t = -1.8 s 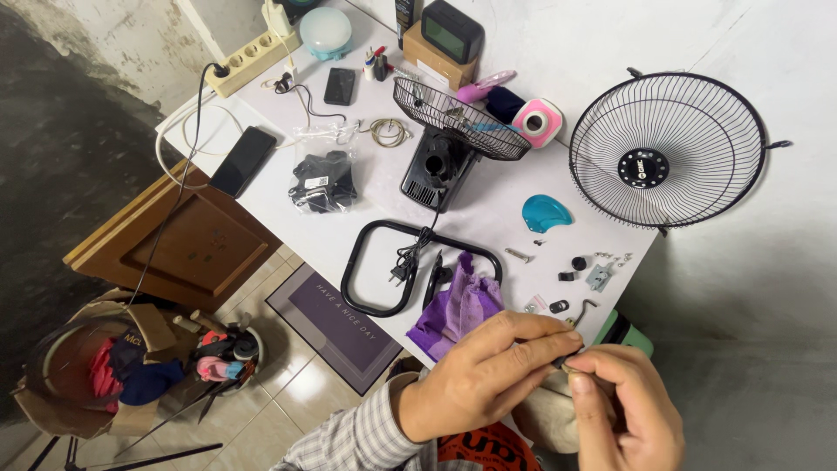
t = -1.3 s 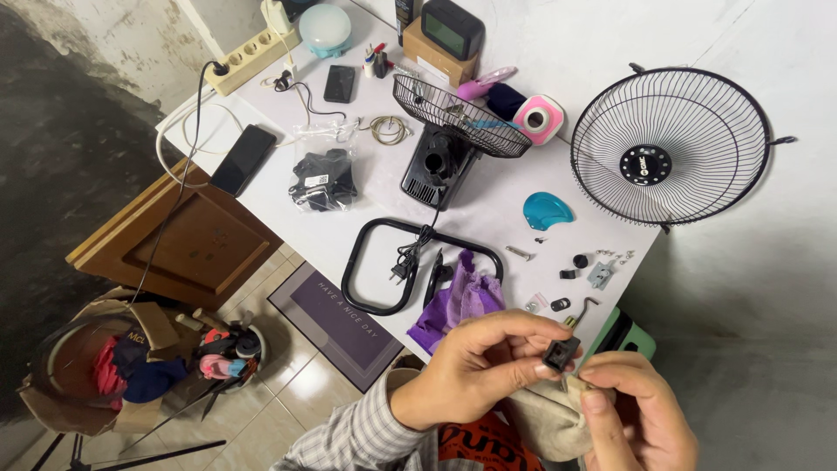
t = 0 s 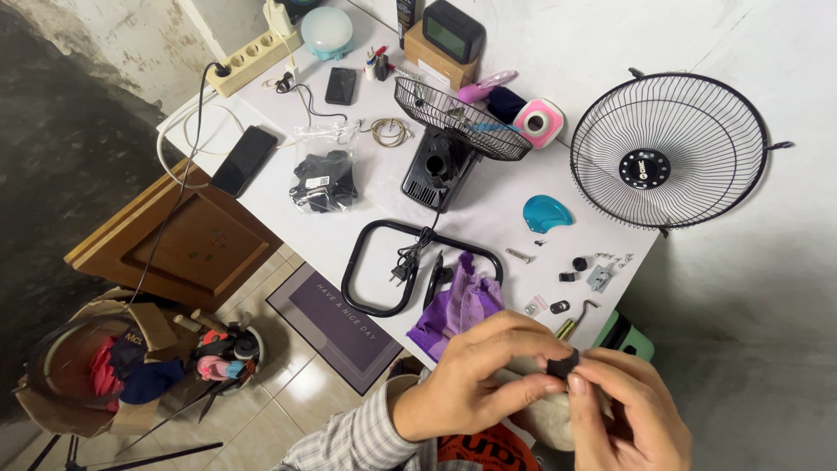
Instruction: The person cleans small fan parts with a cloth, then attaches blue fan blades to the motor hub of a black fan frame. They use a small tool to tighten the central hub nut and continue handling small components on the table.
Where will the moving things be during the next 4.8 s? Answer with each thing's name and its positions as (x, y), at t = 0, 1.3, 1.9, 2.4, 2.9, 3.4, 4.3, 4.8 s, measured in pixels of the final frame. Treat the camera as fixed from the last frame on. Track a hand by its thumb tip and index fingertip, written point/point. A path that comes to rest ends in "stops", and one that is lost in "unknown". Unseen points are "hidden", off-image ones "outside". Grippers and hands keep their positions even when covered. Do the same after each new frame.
small black plastic clip: (562, 365) (543, 276) (575, 251) (568, 258) stops
small black plastic clip: (566, 277) (566, 277) (566, 277) (566, 277) (566, 277) (571, 276) (586, 260) (559, 277)
beige cleaning cloth: (547, 413) (482, 369) (504, 367) (502, 365) (504, 365) (505, 368) stops
left hand: (555, 393)/(562, 351) (549, 287)/(548, 268) (575, 257)/(577, 247) (561, 262)/(567, 257) (560, 265)/(572, 256) (566, 278)/(573, 271) (582, 254)/(585, 254) (559, 281)/(555, 271)
right hand: (573, 372)/(580, 360) (494, 373)/(491, 368) (486, 392)/(483, 392) (486, 390)/(482, 388) (487, 389)/(483, 389) (484, 388)/(481, 386) stops

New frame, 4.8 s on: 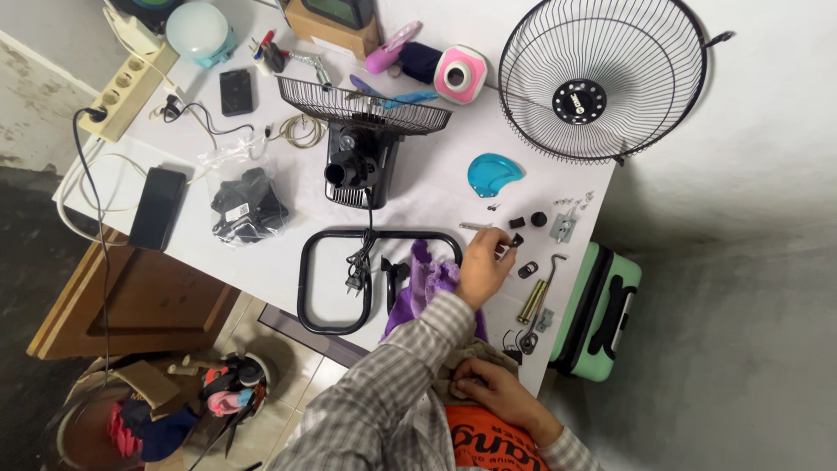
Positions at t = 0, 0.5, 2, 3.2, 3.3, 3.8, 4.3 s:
beige cleaning cloth: (476, 360) (479, 355) (460, 355) (443, 382) (446, 389) (427, 402) (409, 426)
single blue fan blade: (493, 174) (493, 174) (496, 170) (438, 258) (427, 268) (412, 325) (418, 320)
left hand: (514, 251)/(507, 242) (520, 242)/(518, 227) (484, 186)/(467, 187) (420, 293)/(425, 273) (412, 300)/(417, 276) (407, 370)/(415, 334) (398, 365)/(416, 341)
right hand: (457, 385)/(455, 384) (459, 382)/(454, 380) (461, 380)/(459, 382) (461, 368)/(460, 349) (473, 366)/(480, 341) (455, 314)/(459, 313) (405, 369)/(399, 359)

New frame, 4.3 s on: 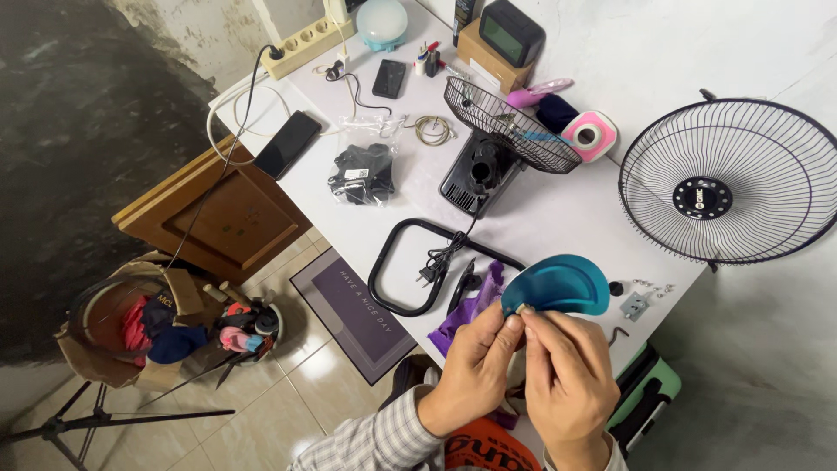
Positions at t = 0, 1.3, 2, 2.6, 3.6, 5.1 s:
beige cleaning cloth: (519, 370) (541, 378) (533, 369) (542, 353) (537, 361) (532, 390)
single blue fan blade: (557, 287) (569, 310) (549, 293) (553, 309) (542, 279) (559, 318)
left hand: (517, 321)/(537, 309) (538, 352)/(550, 322) (512, 318)/(535, 291) (515, 322)/(535, 305) (526, 315)/(518, 284) (519, 360)/(542, 321)
right hand: (530, 322)/(533, 309) (562, 311)/(572, 308) (569, 315)/(573, 303) (595, 317)/(607, 310) (574, 329)/(590, 319) (555, 326)/(561, 316)

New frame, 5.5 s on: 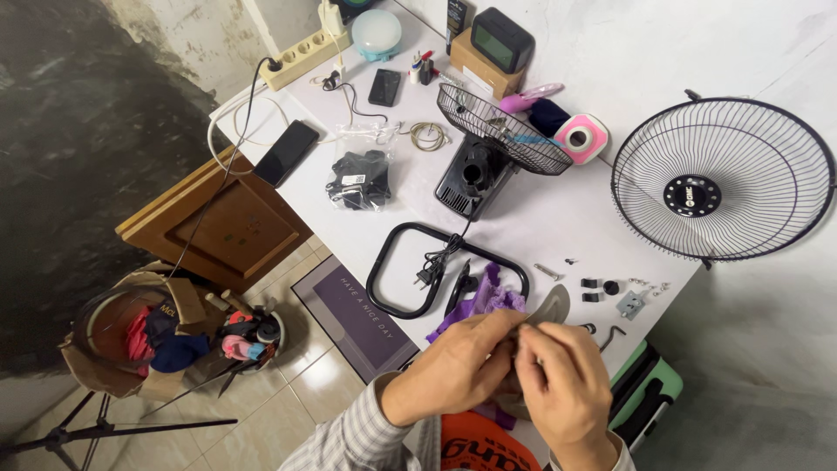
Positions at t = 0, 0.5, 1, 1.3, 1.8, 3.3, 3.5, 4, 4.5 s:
beige cleaning cloth: (513, 390) (538, 360) (512, 391) (515, 384) (529, 373) (516, 367) (527, 364) (505, 354) (507, 352)
single blue fan blade: (548, 311) (538, 334) (545, 307) (543, 310) (520, 302) (526, 296) (540, 316) (505, 281) (545, 274)
left hand: (505, 352)/(525, 317) (510, 366)/(531, 337) (510, 356)/(524, 317) (509, 350)/(507, 327) (491, 312)/(497, 293) (498, 324)/(497, 311) (514, 351)/(514, 338) (485, 291)/(478, 280) (531, 271)/(529, 266)
right hand: (525, 337)/(532, 327) (576, 307)/(591, 302) (521, 336)/(527, 319) (529, 350)/(533, 334) (592, 338)/(600, 322) (551, 317)/(569, 310) (567, 314)/(583, 310) (541, 339)/(551, 332) (482, 402)/(481, 378)

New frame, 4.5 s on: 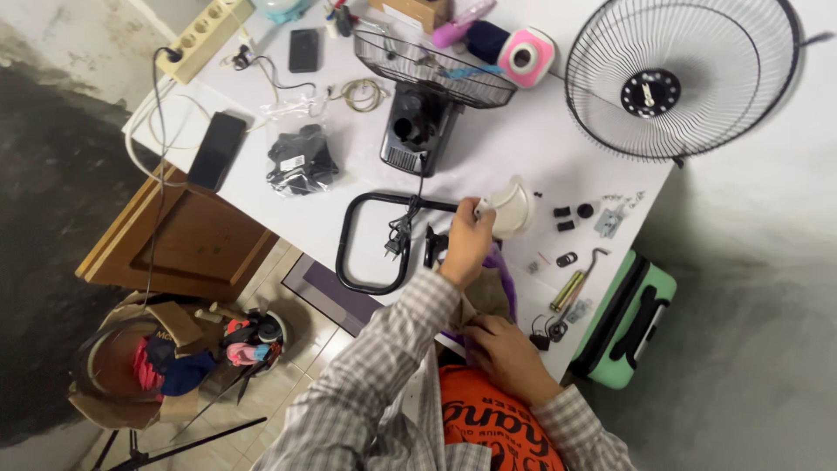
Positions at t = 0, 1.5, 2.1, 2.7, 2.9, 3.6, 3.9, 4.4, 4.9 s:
beige cleaning cloth: (484, 301) (475, 294) (478, 295) (477, 295) (478, 294) (467, 296) stops
single blue fan blade: (507, 209) (535, 142) (529, 147) (527, 147) (528, 146) (496, 153) stops
black fan motor with rear grille and blades: (429, 99) (429, 99) (429, 99) (429, 99) (429, 99) (429, 99) (429, 99) (414, 80) (416, 82)
left hand: (492, 210)/(490, 205) (519, 168)/(528, 158) (511, 175)/(519, 167) (507, 180)/(516, 168) (507, 180)/(515, 170) (421, 148)/(397, 142) (403, 119)/(393, 98) (395, 118)/(395, 103) (391, 124)/(394, 107)
right hand: (470, 355)/(464, 332) (483, 347)/(471, 330) (485, 354)/(470, 333) (482, 352)/(467, 333) (480, 351)/(468, 332) (510, 225)/(514, 198) (502, 74)/(519, 54) (483, 47)/(487, 51) (482, 60)/(475, 59)

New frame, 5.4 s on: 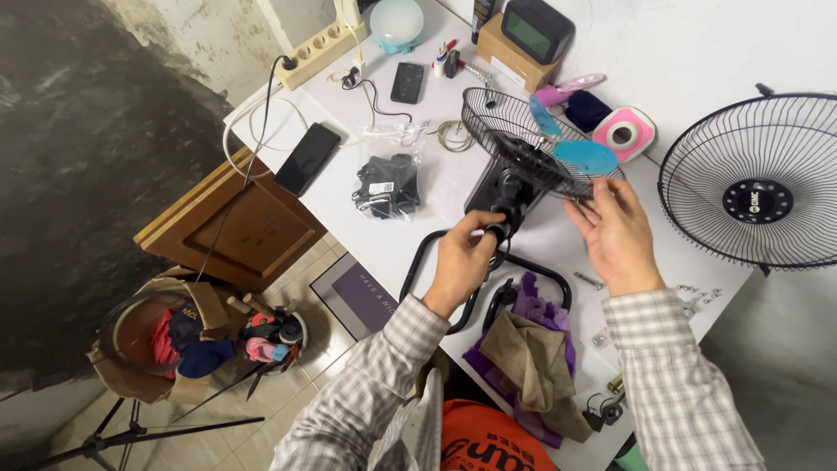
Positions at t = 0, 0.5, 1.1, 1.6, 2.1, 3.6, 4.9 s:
black fan motor with rear grille and blades: (530, 162) (530, 165) (535, 174) (532, 191) (528, 196) (522, 196) (510, 197)
left hand: (493, 235)/(503, 220) (467, 263)/(477, 249) (460, 275)/(468, 260) (454, 285)/(463, 271) (449, 294)/(459, 276) (502, 206)/(505, 208) (496, 288)/(492, 272)
right hand: (601, 184)/(595, 183) (575, 225)/(577, 223) (547, 260)/(553, 258) (536, 281)/(540, 278) (523, 293)/(526, 289) (510, 299)/(519, 277) (535, 253)/(577, 217)

